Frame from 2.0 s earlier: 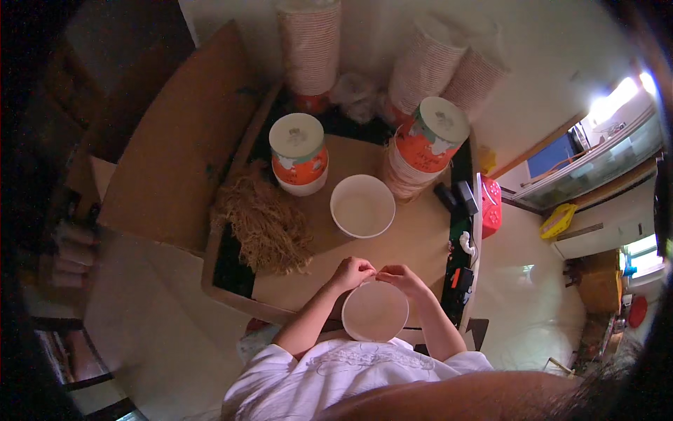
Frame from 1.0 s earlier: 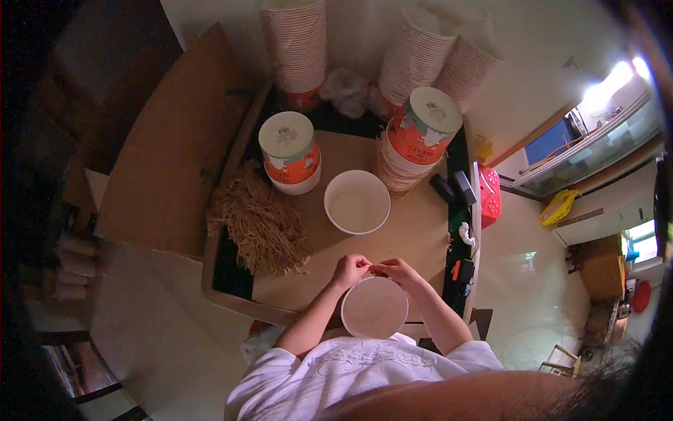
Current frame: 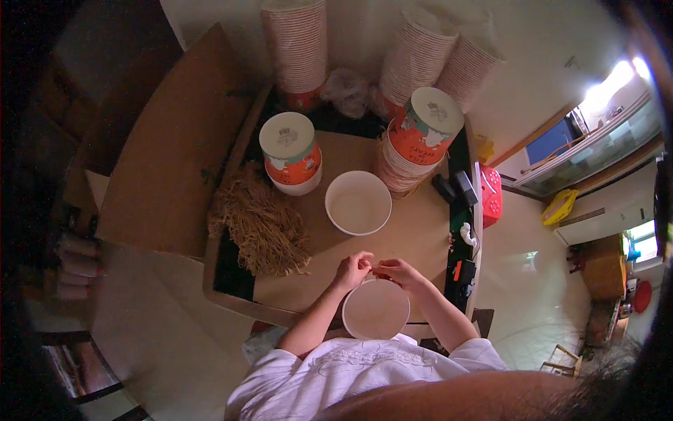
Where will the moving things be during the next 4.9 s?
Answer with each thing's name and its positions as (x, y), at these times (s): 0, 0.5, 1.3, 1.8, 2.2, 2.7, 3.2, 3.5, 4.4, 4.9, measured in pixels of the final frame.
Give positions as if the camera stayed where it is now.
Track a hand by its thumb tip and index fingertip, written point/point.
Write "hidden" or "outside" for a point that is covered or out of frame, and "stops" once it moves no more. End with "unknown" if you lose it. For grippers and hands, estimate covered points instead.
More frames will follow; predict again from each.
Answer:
orange and green paper bucket: (375, 309) (373, 308) (372, 308) (373, 308) (374, 309) (376, 305) (370, 304) (379, 288) (459, 112) (440, 113)
left hand: (371, 266)/(370, 264) (365, 263)/(372, 265) (375, 269)/(376, 272) (376, 269)/(374, 272) (384, 277)/(376, 269) (363, 263)/(364, 266) (358, 283)/(352, 278) (375, 290)/(378, 284) (361, 259)/(361, 250) (357, 252)/(357, 245)
right hand: (376, 266)/(372, 273) (382, 259)/(377, 264) (382, 259)/(378, 264) (385, 259)/(381, 266) (385, 258)/(381, 264) (403, 260)/(404, 267) (389, 279)/(387, 281) (405, 281)/(390, 256) (504, 140)/(505, 128) (480, 135)/(477, 122)

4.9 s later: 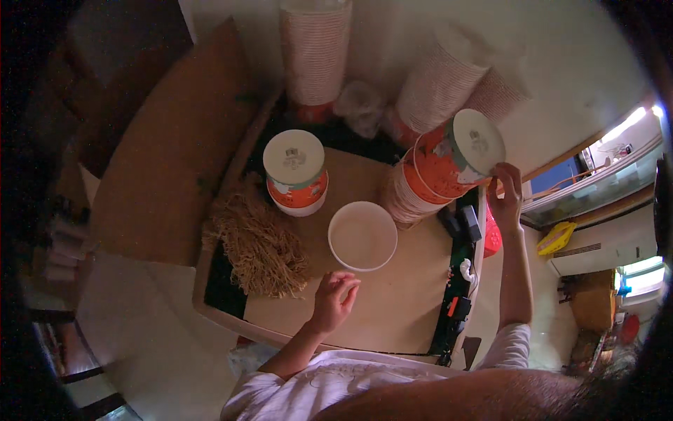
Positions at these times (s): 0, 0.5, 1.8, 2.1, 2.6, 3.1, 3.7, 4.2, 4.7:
orange and green paper bucket: (460, 154) (451, 163) (453, 167) (454, 167) (454, 166) (457, 160) stops
left hand: (356, 289)/(357, 283) (396, 171)/(395, 166) (402, 169)/(398, 172) (408, 160)/(405, 160) (399, 160)/(397, 160) (399, 160)/(397, 160) (394, 156)/(393, 155) (404, 163)/(401, 162) (408, 163)/(405, 161)
right hand: (497, 182)/(496, 169) (490, 189)/(486, 174) (493, 192)/(490, 175) (493, 191)/(489, 177) (493, 192)/(489, 174) (408, 152)/(408, 150) (403, 152)/(399, 139) (408, 150)/(409, 146) (406, 149)/(408, 144)

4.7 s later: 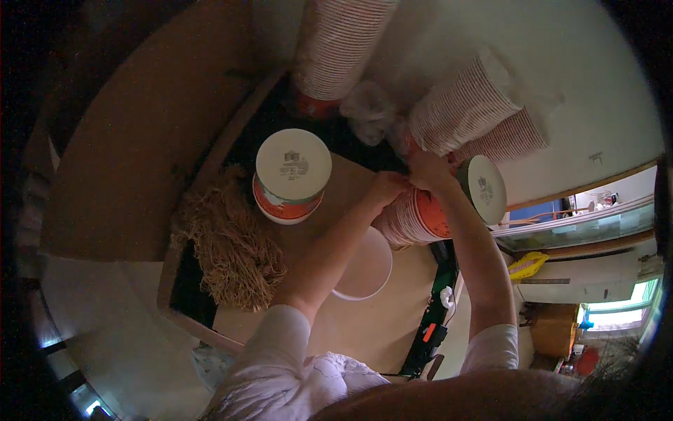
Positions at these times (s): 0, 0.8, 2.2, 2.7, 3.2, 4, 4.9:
orange and green paper bucket: (465, 194) (464, 196) (448, 203) stops
left hand: (413, 189)/(410, 185) (406, 181)/(405, 188) (374, 175)/(374, 169) (412, 231)/(416, 226) (428, 250)/(429, 245) (436, 249)/(442, 244) (443, 259)/(440, 259)
right hand: (415, 174)/(417, 168) (411, 180)/(414, 171) (443, 242)/(444, 238) (444, 242)/(442, 241) (442, 238)/(440, 237) (443, 244)/(442, 244) (441, 238)/(435, 239)

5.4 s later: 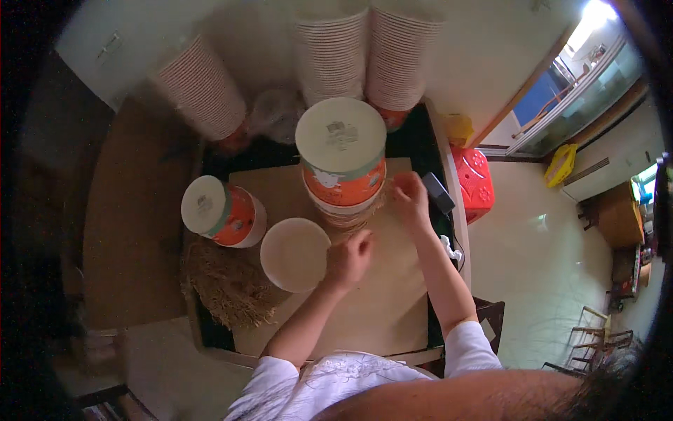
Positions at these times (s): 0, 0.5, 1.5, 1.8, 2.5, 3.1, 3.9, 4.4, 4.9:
orange and green paper bucket: (342, 152) (342, 152) (347, 153) (355, 158) stops
paper bucket with white interior: (296, 255) (296, 255) (296, 255) (296, 255) (296, 255) (296, 255) (329, 279) (327, 295) (327, 295)
left hand: (370, 237)/(369, 232) (306, 189)/(306, 184) (307, 166)/(310, 165) (315, 178)/(317, 177) (326, 181)/(329, 179) (281, 201)/(284, 197) (251, 303)/(251, 302) (279, 319)/(277, 312) (319, 351)/(316, 348)
right hand: (396, 184)/(396, 180) (379, 144)/(368, 117) (354, 178)/(354, 165) (372, 183)/(364, 171) (368, 183)/(358, 170) (356, 187)/(343, 174) (362, 291)/(365, 270) (373, 315)/(374, 300) (326, 354)/(324, 350)

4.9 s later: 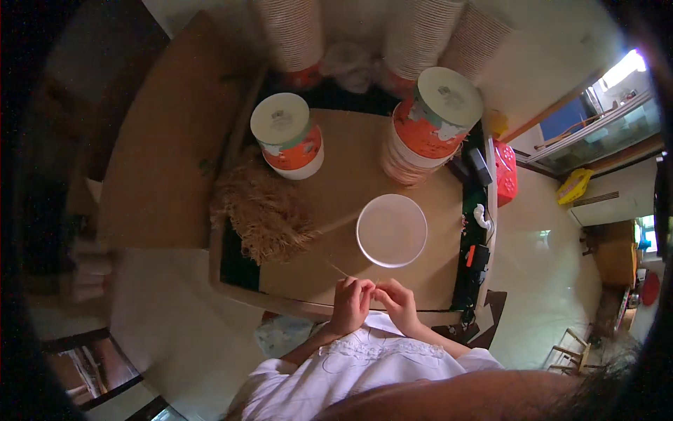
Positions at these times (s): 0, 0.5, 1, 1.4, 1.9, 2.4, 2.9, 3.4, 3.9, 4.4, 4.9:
paper bucket with white interior: (392, 230) (392, 230) (392, 230) (392, 230) (392, 230) (392, 230) (392, 232) (403, 237) (408, 241) (401, 266) (402, 267)
piece of jute twine: (345, 274) (393, 290) (384, 270) (384, 276) (385, 273) (388, 270) (387, 269) (372, 223) (378, 225) (384, 228) (389, 231)
left hand: (370, 290)/(369, 285) (367, 293)/(366, 288) (376, 275)/(383, 265) (377, 262)/(378, 261) (376, 254)/(377, 254) (361, 215)/(360, 217) (358, 209)/(365, 203) (368, 223)/(370, 220) (365, 233)/(368, 232) (377, 226)/(376, 228) (385, 231)/(384, 234)
right hand: (378, 292)/(375, 289) (424, 263)/(422, 259) (389, 270)/(386, 241) (388, 265)/(386, 257) (386, 258)/(385, 261) (372, 221)/(374, 222) (371, 213)/(372, 214) (376, 224)/(378, 223) (367, 243)/(367, 237) (381, 232)/(385, 229) (387, 216)/(388, 221)

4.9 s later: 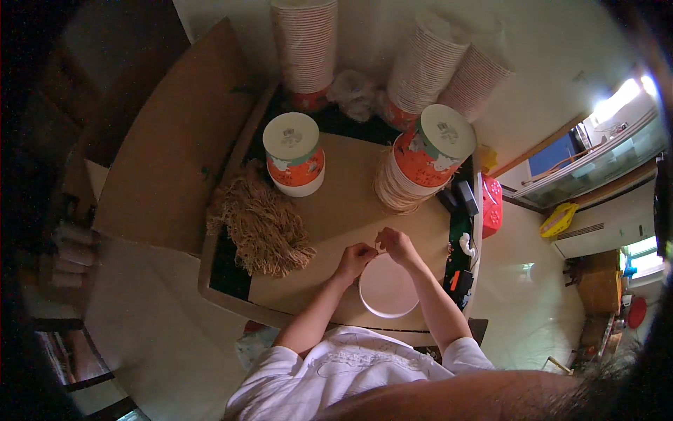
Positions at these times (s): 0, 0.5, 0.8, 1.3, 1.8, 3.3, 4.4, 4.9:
paper bucket with white interior: (390, 285) (390, 287) (391, 287) (389, 286) (392, 288) (384, 295) (377, 297) (378, 299)
piece of jute twine: (380, 252) (376, 252) (375, 255) (373, 251) (375, 251) (372, 258) (366, 259) (366, 259)
left hand: (375, 252)/(375, 255) (375, 253)/(373, 255) (369, 257)/(368, 259) (371, 256)/(374, 252) (375, 257)/(374, 253) (368, 259)/(371, 256) (359, 257)/(358, 254) (358, 264)/(357, 262)
right hand: (378, 238)/(379, 243) (376, 245)/(379, 248) (378, 246)/(379, 247) (378, 247)/(377, 247) (380, 247)/(380, 246) (381, 259)/(379, 254) (368, 258)/(371, 253) (371, 261)/(372, 254)

